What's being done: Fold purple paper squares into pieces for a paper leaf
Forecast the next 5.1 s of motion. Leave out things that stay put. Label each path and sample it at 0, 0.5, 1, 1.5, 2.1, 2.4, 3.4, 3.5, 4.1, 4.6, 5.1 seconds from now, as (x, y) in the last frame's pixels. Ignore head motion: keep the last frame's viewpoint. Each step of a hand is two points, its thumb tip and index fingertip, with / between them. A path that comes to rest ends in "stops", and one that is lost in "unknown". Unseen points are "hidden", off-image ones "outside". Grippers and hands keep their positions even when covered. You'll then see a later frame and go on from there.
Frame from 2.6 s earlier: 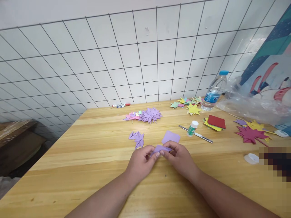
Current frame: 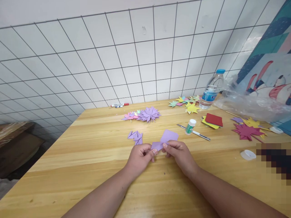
left hand: (157, 150)/(153, 160) (157, 151)/(155, 158) (158, 148)/(158, 156) (154, 145)/(158, 147) (155, 144)/(158, 145) (154, 144)/(157, 143) (156, 147)/(156, 141) (155, 146)/(154, 140) (159, 150)/(156, 142) (158, 149)/(159, 156) (161, 154)/(159, 154)
right hand: (163, 144)/(163, 152) (162, 146)/(159, 147) (164, 143)/(165, 148) (163, 146)/(162, 143) (166, 147)/(160, 142) (166, 147)/(162, 147) (164, 152)/(156, 149) (162, 153)/(155, 149) (161, 148)/(162, 150) (162, 147)/(165, 149) (162, 146)/(165, 148)

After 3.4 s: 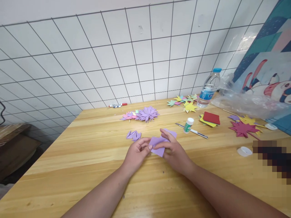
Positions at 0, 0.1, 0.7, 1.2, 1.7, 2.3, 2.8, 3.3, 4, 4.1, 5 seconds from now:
left hand: (154, 146)/(154, 140) (154, 145)/(152, 140) (157, 150)/(155, 141) (157, 148)/(158, 155) (160, 153)/(158, 153) (159, 150)/(158, 152) (159, 151)/(159, 152) (159, 150)/(159, 151) (158, 150)/(156, 154) (158, 149)/(156, 154) (156, 149)/(156, 151)
right hand: (162, 151)/(154, 148) (160, 152)/(154, 148) (159, 147)/(161, 149) (161, 146)/(163, 148) (161, 145)/(163, 147) (160, 145)/(162, 146) (160, 146)/(162, 149) (157, 150)/(156, 148) (160, 146)/(162, 149) (161, 144)/(163, 149) (162, 145)/(162, 137)

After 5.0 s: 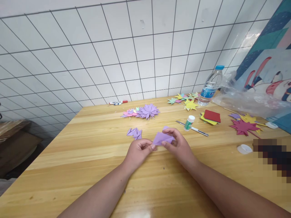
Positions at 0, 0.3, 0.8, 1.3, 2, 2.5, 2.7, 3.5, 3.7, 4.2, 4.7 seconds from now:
purple paper square: (161, 139) (163, 140) (161, 147) (161, 148) (161, 149) (160, 150) (160, 151) (160, 144) (161, 143) (160, 146) (159, 140)
right hand: (163, 142)/(163, 134) (162, 142)/(163, 141) (161, 144)/(158, 142) (163, 146)/(157, 147) (160, 144)/(158, 146) (159, 145)/(160, 146) (159, 146)/(160, 149) (163, 141)/(161, 141) unknown

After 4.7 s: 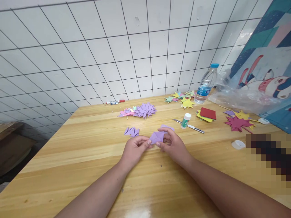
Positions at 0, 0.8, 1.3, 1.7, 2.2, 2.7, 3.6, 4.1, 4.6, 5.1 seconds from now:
purple paper square: (156, 138) (155, 150) (154, 150) (155, 148) (157, 150) (156, 149) (154, 140) (154, 140) (153, 141) (153, 143)
left hand: (153, 143)/(153, 144) (154, 145)/(153, 143) (150, 141)/(153, 142) (153, 142)/(153, 146) (155, 145)/(155, 147) (154, 144)/(154, 146) (151, 139)/(151, 141) (151, 140)/(153, 141) (152, 142)/(153, 145) (153, 144)/(147, 141)
right hand: (157, 143)/(158, 133) (158, 144)/(156, 144) (158, 143)/(156, 146) (160, 141)/(156, 139) (157, 143)/(157, 146) (157, 142)/(155, 142) (157, 144)/(156, 135) (158, 144)/(155, 136) (159, 144)/(153, 135) (157, 146)/(152, 136)

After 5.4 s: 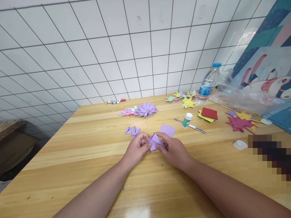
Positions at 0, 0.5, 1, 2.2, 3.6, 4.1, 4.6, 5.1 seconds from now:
purple paper square: (155, 142) (155, 143) (156, 145) (155, 150) (156, 151) (159, 152) (156, 148) (153, 137)
left hand: (154, 143)/(149, 141) (152, 138)/(150, 142) (155, 142)/(151, 144) (155, 144)/(155, 148) (155, 145)/(155, 147) (157, 146)/(156, 149) (154, 144)/(154, 147) (150, 138)/(151, 142)
right hand: (159, 145)/(155, 134) (162, 140)/(155, 134) (160, 138)/(154, 139) (158, 144)/(155, 145) (157, 143)/(157, 146) (158, 144)/(160, 149) (158, 142)/(159, 146) (161, 140)/(161, 134)

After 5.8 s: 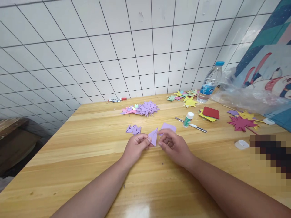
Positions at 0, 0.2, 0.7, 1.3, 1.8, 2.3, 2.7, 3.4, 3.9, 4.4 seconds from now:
purple paper square: (153, 137) (154, 137) (156, 137) (157, 136) (158, 138) (157, 139) (157, 139) (159, 141) (158, 143) (153, 137)
left hand: (153, 139)/(152, 143) (153, 139)/(153, 145) (157, 143)/(157, 148) (157, 143)/(158, 147) (158, 143)/(157, 148) (158, 142)/(156, 145) (159, 147)/(156, 151) (158, 146)/(158, 143) (155, 143)/(156, 144) (155, 140)/(153, 139)
right hand: (160, 144)/(157, 137) (161, 146)/(153, 146) (158, 142)/(158, 142) (159, 140)/(161, 133) (158, 141)/(162, 145) (158, 142)/(162, 147) (158, 142)/(162, 147) (160, 137)/(159, 143) (164, 144)/(160, 145) (165, 143)/(153, 143)

